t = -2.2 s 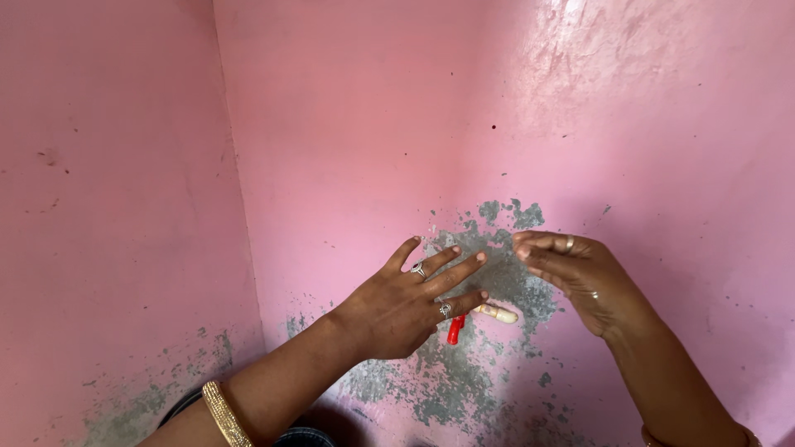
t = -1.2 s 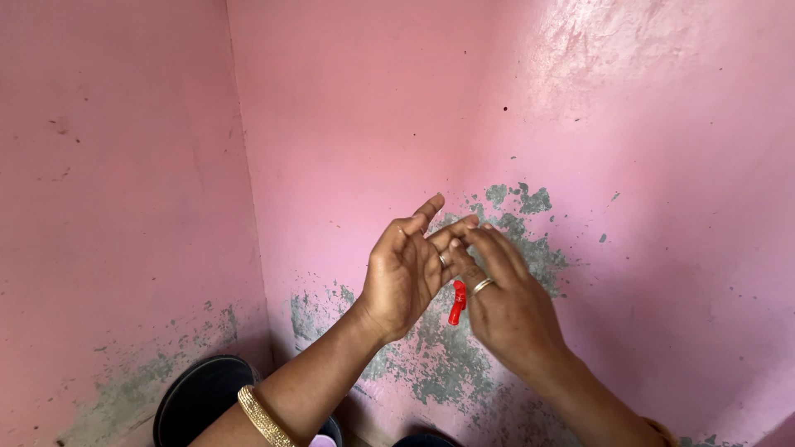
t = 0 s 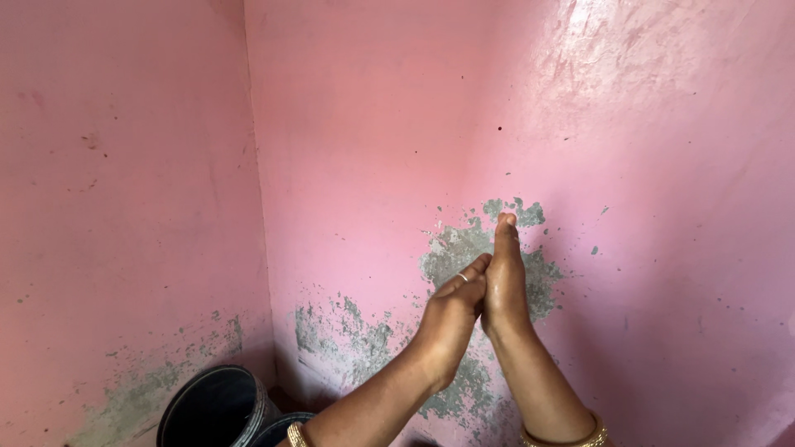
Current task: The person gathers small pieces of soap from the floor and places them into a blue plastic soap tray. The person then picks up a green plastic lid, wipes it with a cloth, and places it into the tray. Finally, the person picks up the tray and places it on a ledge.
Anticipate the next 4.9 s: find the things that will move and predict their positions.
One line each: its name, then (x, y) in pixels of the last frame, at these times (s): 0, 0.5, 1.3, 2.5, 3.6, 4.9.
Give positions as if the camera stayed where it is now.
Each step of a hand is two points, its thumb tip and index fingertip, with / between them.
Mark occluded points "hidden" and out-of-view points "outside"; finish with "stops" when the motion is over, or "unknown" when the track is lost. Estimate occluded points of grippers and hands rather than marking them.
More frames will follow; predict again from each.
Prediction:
left hand: (473, 270)/(483, 262) (465, 248)/(477, 240) (412, 245)/(452, 246) (395, 236)/(435, 237) (517, 274)/(499, 270) (439, 275)/(473, 281)
right hand: (509, 222)/(505, 219) (544, 208)/(531, 213) (482, 228)/(517, 203) (585, 203)/(496, 199) (563, 229)/(527, 212) (535, 228)/(493, 210)

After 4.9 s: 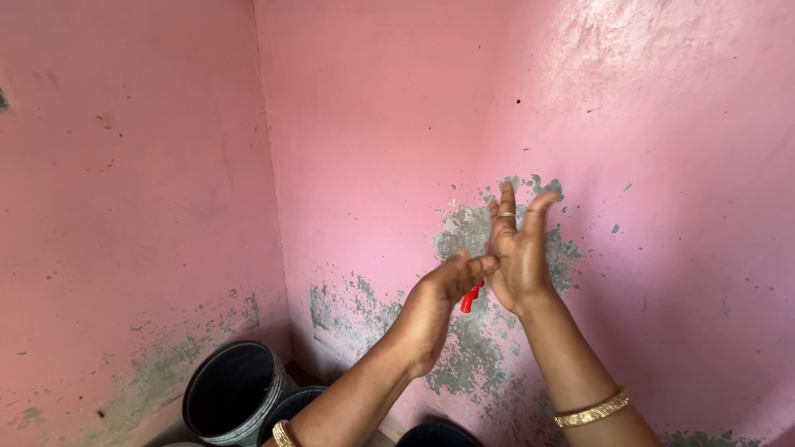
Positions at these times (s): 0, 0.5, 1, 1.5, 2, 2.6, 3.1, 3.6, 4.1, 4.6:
left hand: (454, 253)/(489, 259) (505, 280)/(501, 266) (451, 251)/(457, 275) (468, 274)/(470, 278) (438, 255)/(446, 277) (475, 276)/(469, 285) (515, 275)/(522, 296) (594, 311)/(615, 341) (630, 329)/(639, 360) (601, 315)/(624, 349)
right hand: (558, 204)/(512, 186) (561, 213)/(487, 202) (574, 208)/(497, 199) (575, 213)/(500, 209) (555, 214)/(483, 212) (558, 222)/(493, 225) (551, 268)/(536, 260) (629, 359)/(663, 305) (671, 391)/(743, 344) (629, 367)/(649, 334)

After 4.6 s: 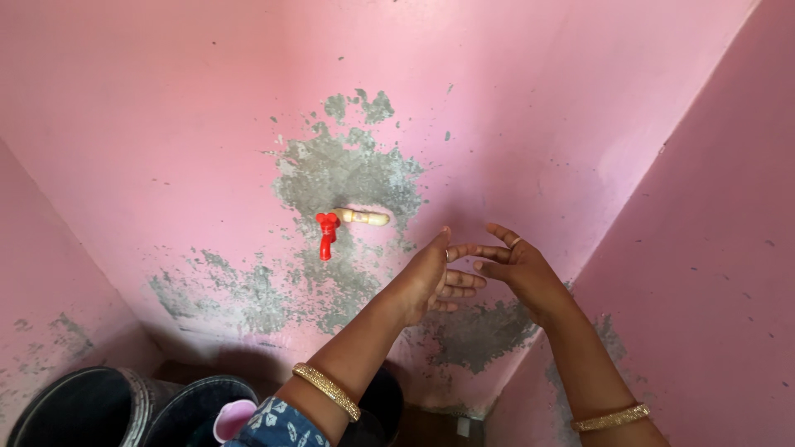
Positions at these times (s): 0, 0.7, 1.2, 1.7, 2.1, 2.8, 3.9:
left hand: (446, 228)/(472, 249) (389, 239)/(410, 261) (382, 242)/(400, 262) (356, 249)/(374, 269) (300, 261)/(317, 277) (231, 287)/(261, 300) outside
right hand: (478, 264)/(488, 228) (537, 244)/(549, 226) (561, 275)/(591, 236) (554, 258)/(574, 240) (516, 264)/(554, 228) (363, 290)/(370, 245) outside

